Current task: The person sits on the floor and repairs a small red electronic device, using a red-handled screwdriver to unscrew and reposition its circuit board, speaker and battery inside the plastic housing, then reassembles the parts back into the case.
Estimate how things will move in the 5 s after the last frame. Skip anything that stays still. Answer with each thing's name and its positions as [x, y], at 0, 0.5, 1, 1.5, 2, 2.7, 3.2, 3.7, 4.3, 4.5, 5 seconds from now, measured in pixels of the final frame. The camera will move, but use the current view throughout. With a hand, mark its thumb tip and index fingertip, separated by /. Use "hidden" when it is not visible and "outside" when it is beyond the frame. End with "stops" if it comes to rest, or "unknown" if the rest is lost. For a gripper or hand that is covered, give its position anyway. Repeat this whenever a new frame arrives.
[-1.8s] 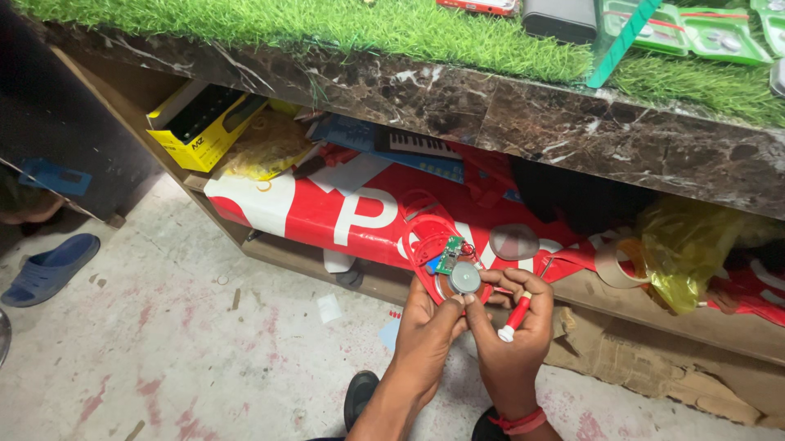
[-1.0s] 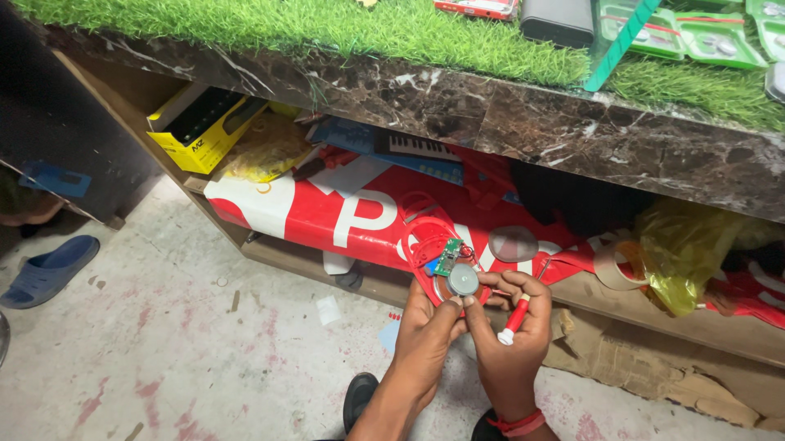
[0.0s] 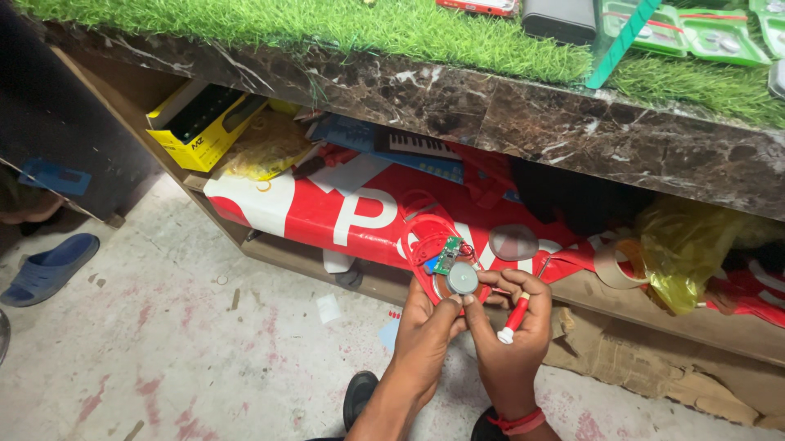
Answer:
red plastic speaker housing with circuit board and driver: [445, 263] [445, 263] [446, 261] [444, 261] [440, 266] [434, 282] [435, 279] [427, 273] [411, 273] stops
red-handled screwdriver with white cap: [519, 311] [519, 311] [519, 312] [519, 311] [517, 310] [528, 320] [519, 320] [514, 326] [488, 330] stops
left hand: [458, 299]/[451, 260] [459, 300]/[453, 261] [455, 299]/[450, 260] [451, 301]/[447, 259] [444, 298]/[437, 259] [418, 303]/[445, 284] [419, 299]/[447, 279] [412, 293]/[445, 274] [402, 299]/[422, 276] stops
right hand: [467, 297]/[504, 270] [467, 296]/[505, 271] [468, 296]/[505, 271] [469, 297]/[503, 272] [466, 294]/[502, 269] [509, 300]/[520, 270] [543, 318]/[506, 288] [492, 307]/[504, 300] [464, 318]/[476, 310] stops

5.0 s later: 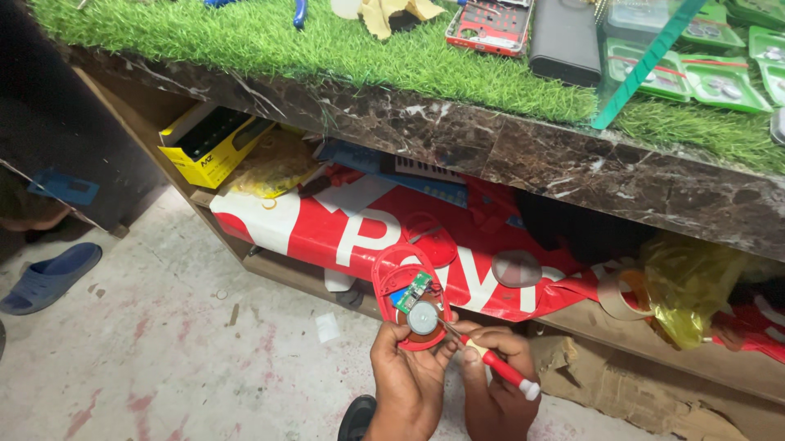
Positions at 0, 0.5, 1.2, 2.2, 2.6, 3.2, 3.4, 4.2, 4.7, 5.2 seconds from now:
red plastic speaker housing with circuit board and driver: [412, 298] [424, 298] [440, 298] [438, 296] [437, 296] [436, 297] [438, 297] stops
red-handled screwdriver with white cap: [493, 359] [491, 352] [513, 342] [515, 345] stops
left hand: [404, 321]/[429, 301] [415, 321]/[430, 298] [429, 326]/[437, 284] [425, 322]/[441, 301] [425, 321]/[440, 298] [425, 322]/[441, 302] [426, 323]/[441, 302] [420, 320]/[446, 301] [428, 319]/[449, 300] [427, 320]/[445, 298]
right hand: [466, 348]/[476, 341] [468, 342]/[475, 336] [491, 335]/[483, 330] [489, 335]/[481, 328] [485, 335]/[476, 328] [483, 335]/[475, 326] [485, 335]/[477, 326] [489, 335]/[492, 309] stops

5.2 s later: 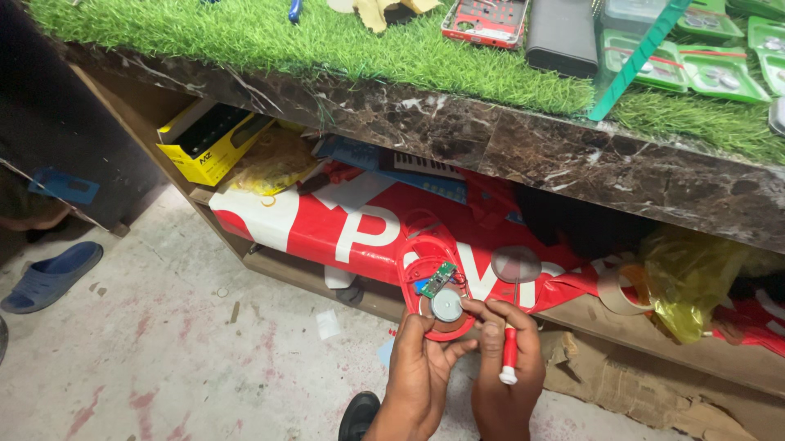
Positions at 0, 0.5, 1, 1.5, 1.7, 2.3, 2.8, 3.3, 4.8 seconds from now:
red plastic speaker housing with circuit board and driver: [437, 287] [438, 287] [440, 288] [447, 290] stops
left hand: [426, 316]/[444, 293] [425, 314]/[443, 289] [437, 317]/[444, 289] [441, 322]/[446, 281] [436, 321]/[449, 282] [441, 324]/[449, 280] [459, 319]/[455, 282] [456, 314]/[457, 284] [452, 321]/[452, 281]
right hand: [490, 324]/[493, 306] [467, 329]/[487, 304] [449, 334]/[486, 300] [446, 332]/[489, 299] [449, 332]/[492, 299] [457, 329]/[494, 300] [467, 322]/[498, 302] stops

